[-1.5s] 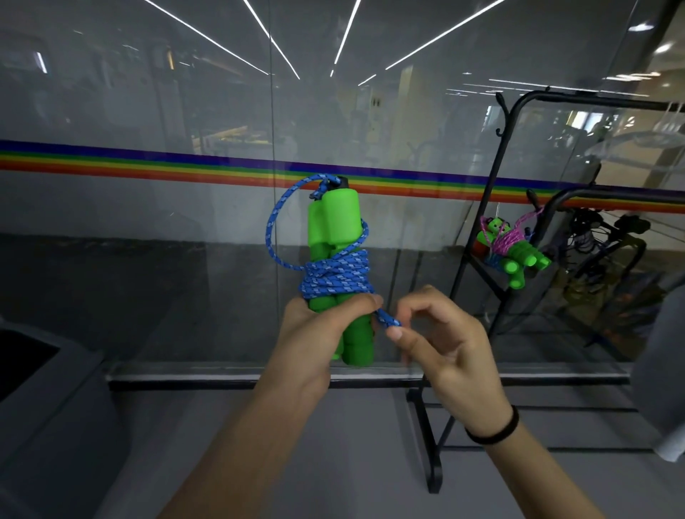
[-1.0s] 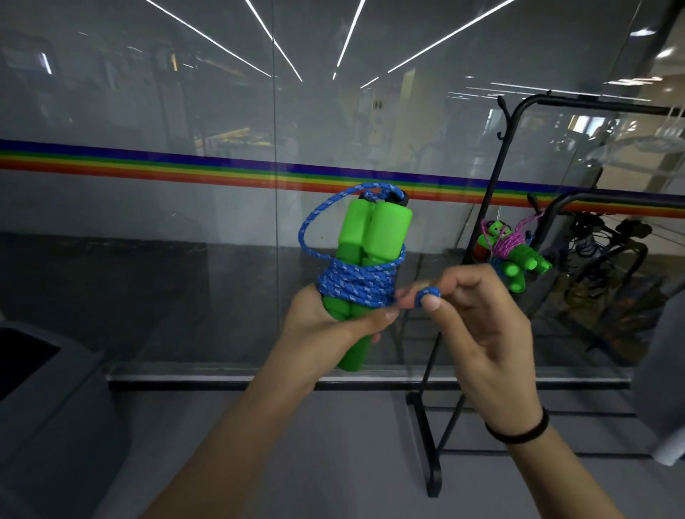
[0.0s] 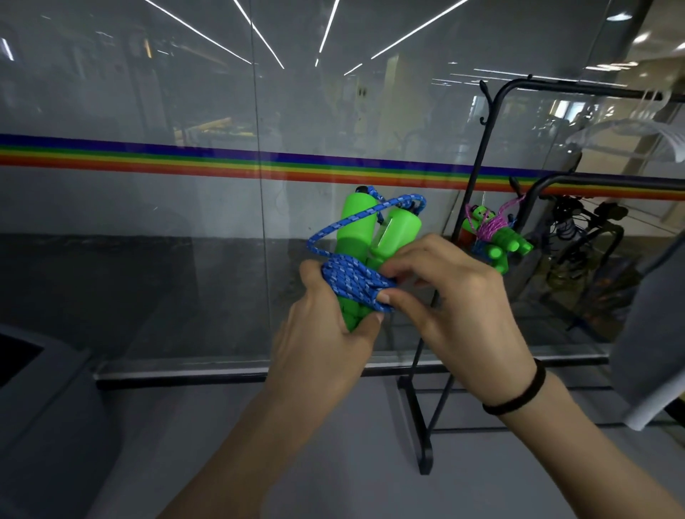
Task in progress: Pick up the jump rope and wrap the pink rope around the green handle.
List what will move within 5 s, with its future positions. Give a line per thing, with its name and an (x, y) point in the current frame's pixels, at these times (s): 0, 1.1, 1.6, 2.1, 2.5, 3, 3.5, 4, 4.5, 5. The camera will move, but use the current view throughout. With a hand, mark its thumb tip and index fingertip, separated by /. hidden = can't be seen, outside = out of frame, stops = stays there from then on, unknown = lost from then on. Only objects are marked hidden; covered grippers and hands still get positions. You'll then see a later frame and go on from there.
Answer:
blue jump rope with green handles: (359, 276) (340, 306) (347, 315) (353, 335) (355, 331) (330, 299) (327, 320) (328, 326) (330, 337) (346, 375)
left hand: (384, 303)/(346, 272) (365, 320)/(336, 314) (373, 331)/(343, 314) (371, 352)/(341, 311) (379, 355)/(352, 334) (343, 318)/(337, 300) (361, 355)/(342, 326) (362, 363)/(351, 351) (323, 389)/(363, 365) (382, 401)/(364, 364)
right hand: (380, 289)/(384, 275) (360, 313)/(356, 310) (373, 325)/(369, 322) (375, 363)/(376, 353) (392, 347)/(401, 334) (376, 296)/(358, 269) (359, 311)/(371, 300) (369, 301)/(377, 304) (420, 298)/(428, 302) (342, 328)/(351, 334)

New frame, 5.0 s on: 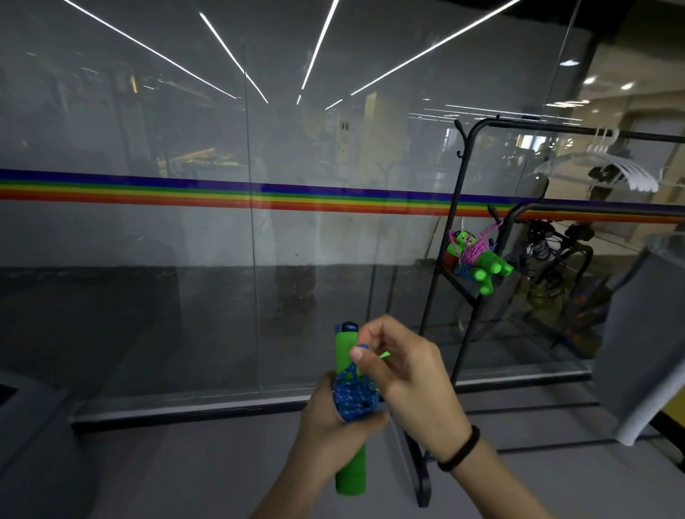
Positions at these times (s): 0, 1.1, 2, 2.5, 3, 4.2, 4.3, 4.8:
blue jump rope with green handles: (353, 397) (382, 400) (462, 243) (469, 221) (445, 187) stops
left hand: (388, 422)/(367, 387) (379, 362)/(375, 355) (469, 209)/(470, 208) (478, 191)/(480, 189) (450, 156)/(450, 155) (442, 169)/(443, 167) (438, 175)/(440, 173) (391, 247)/(397, 247)
right hand: (351, 350)/(359, 356) (376, 325)/(383, 331) (482, 210)/(477, 204) (491, 190)/(488, 186) (461, 153)/(457, 151) (449, 159)/(456, 162) (448, 163)/(454, 167) (415, 221)/(420, 222)

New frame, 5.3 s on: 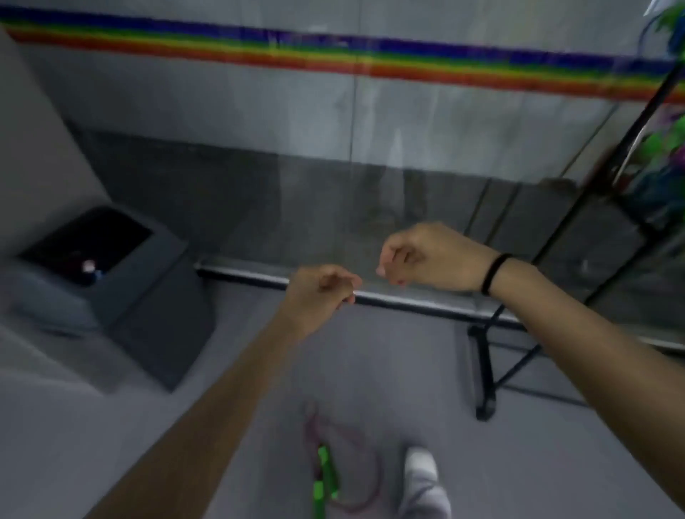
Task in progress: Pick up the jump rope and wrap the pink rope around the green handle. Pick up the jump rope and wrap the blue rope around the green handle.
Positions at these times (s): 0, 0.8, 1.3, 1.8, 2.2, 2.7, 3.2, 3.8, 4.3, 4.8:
pink jump rope with green handles: (326, 479) (326, 479) (321, 491) (315, 498) (309, 471) (306, 465) (300, 396) (324, 356) (371, 223) (328, 235)
left hand: (350, 285)/(358, 286) (289, 449)/(295, 450) (279, 467)/(284, 467) (292, 469)/(296, 471) (308, 473)/(309, 467) (314, 482)/(317, 461) (299, 444)/(306, 420) (328, 393)/(329, 345) (353, 285)/(352, 249) (311, 260)/(323, 236)
right hand: (385, 274)/(386, 278) (316, 449)/(313, 450) (324, 480)/(334, 473) (306, 497)/(316, 496) (308, 456)/(302, 456) (323, 445)/(326, 458) (368, 333)/(328, 356) (333, 353)/(357, 351) (392, 252)/(396, 277) (333, 224)/(355, 220)

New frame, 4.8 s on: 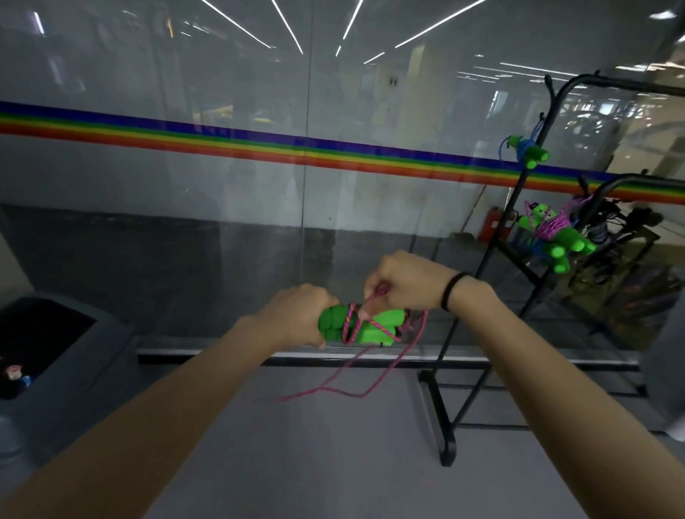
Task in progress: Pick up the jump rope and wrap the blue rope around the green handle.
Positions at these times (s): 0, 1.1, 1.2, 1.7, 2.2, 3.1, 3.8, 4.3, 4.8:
pink jump rope with green handles: (353, 323) (373, 319) (383, 322) (375, 262) (405, 333) (400, 330) (366, 239) (402, 344) (407, 281)
left hand: (326, 342)/(332, 320) (348, 346)/(353, 310) (353, 349)/(363, 314) (367, 300)/(360, 284) (367, 351)/(371, 319) (368, 347)/(365, 309) (373, 272)/(362, 267) (372, 366)/(388, 320) (410, 318)/(407, 294)
right hand: (354, 314)/(366, 308) (369, 309)/(376, 302) (378, 300)/(380, 298) (378, 280)/(386, 306) (397, 291)/(399, 293) (384, 309)/(388, 299) (397, 284)/(402, 310) (399, 297)/(402, 296) (403, 297)/(411, 275)

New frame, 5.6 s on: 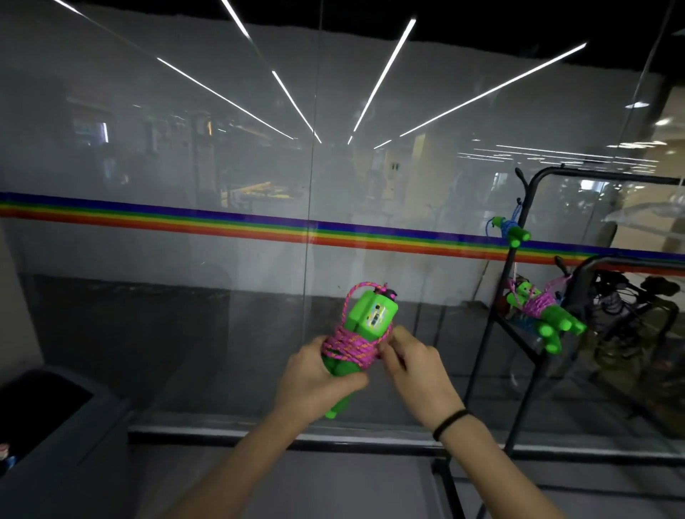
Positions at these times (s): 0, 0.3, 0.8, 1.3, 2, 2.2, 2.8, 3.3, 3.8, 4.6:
pink jump rope with green handles: (352, 346) (329, 334) (345, 341) (362, 334) (354, 328) (354, 323) (350, 323) (352, 338) (350, 356) (350, 401)
left hand: (365, 379)/(348, 360) (344, 362)/(333, 348) (372, 375)/(352, 351) (400, 384)/(370, 342) (381, 362)/(344, 335) (379, 362)/(339, 328) (372, 359)/(330, 316) (372, 375)/(334, 331) (353, 385)/(330, 339) (358, 442)/(333, 399)
right hand: (379, 342)/(382, 351) (381, 357)/(391, 364) (374, 341)/(376, 337) (378, 327)/(386, 317) (381, 334)/(380, 329) (384, 331)/(384, 332) (376, 330)/(379, 321) (375, 346)/(375, 346) (367, 373)/(369, 361) (366, 406)/(366, 385)

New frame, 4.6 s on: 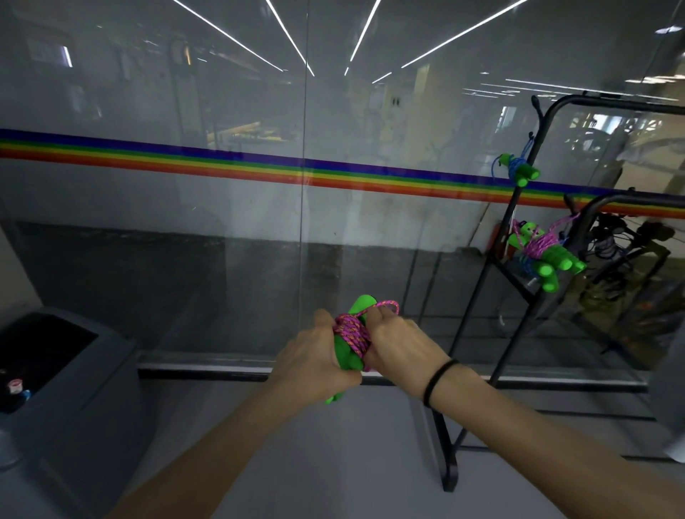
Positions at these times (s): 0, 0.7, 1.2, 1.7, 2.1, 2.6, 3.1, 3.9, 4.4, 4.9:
pink jump rope with green handles: (352, 335) (341, 320) (343, 336) (344, 344) (349, 323) (351, 328) (350, 360) (341, 357) (327, 362) (322, 362)
left hand: (360, 372)/(335, 333) (361, 338)/(326, 318) (359, 359)/(333, 330) (354, 369)/(333, 334) (358, 353)/(331, 304) (364, 361)/(337, 313) (366, 395)/(330, 354) (372, 380)/(349, 350) (351, 381)/(345, 374) (348, 395)/(348, 370)
right hand: (368, 339)/(368, 320) (361, 317)/(359, 316) (360, 345)/(356, 336) (362, 358)/(363, 354) (367, 337)/(363, 342) (367, 345)/(371, 354) (369, 350)/(375, 365) (341, 360)/(368, 379) (338, 359)/(365, 385) (336, 344)/(356, 370)

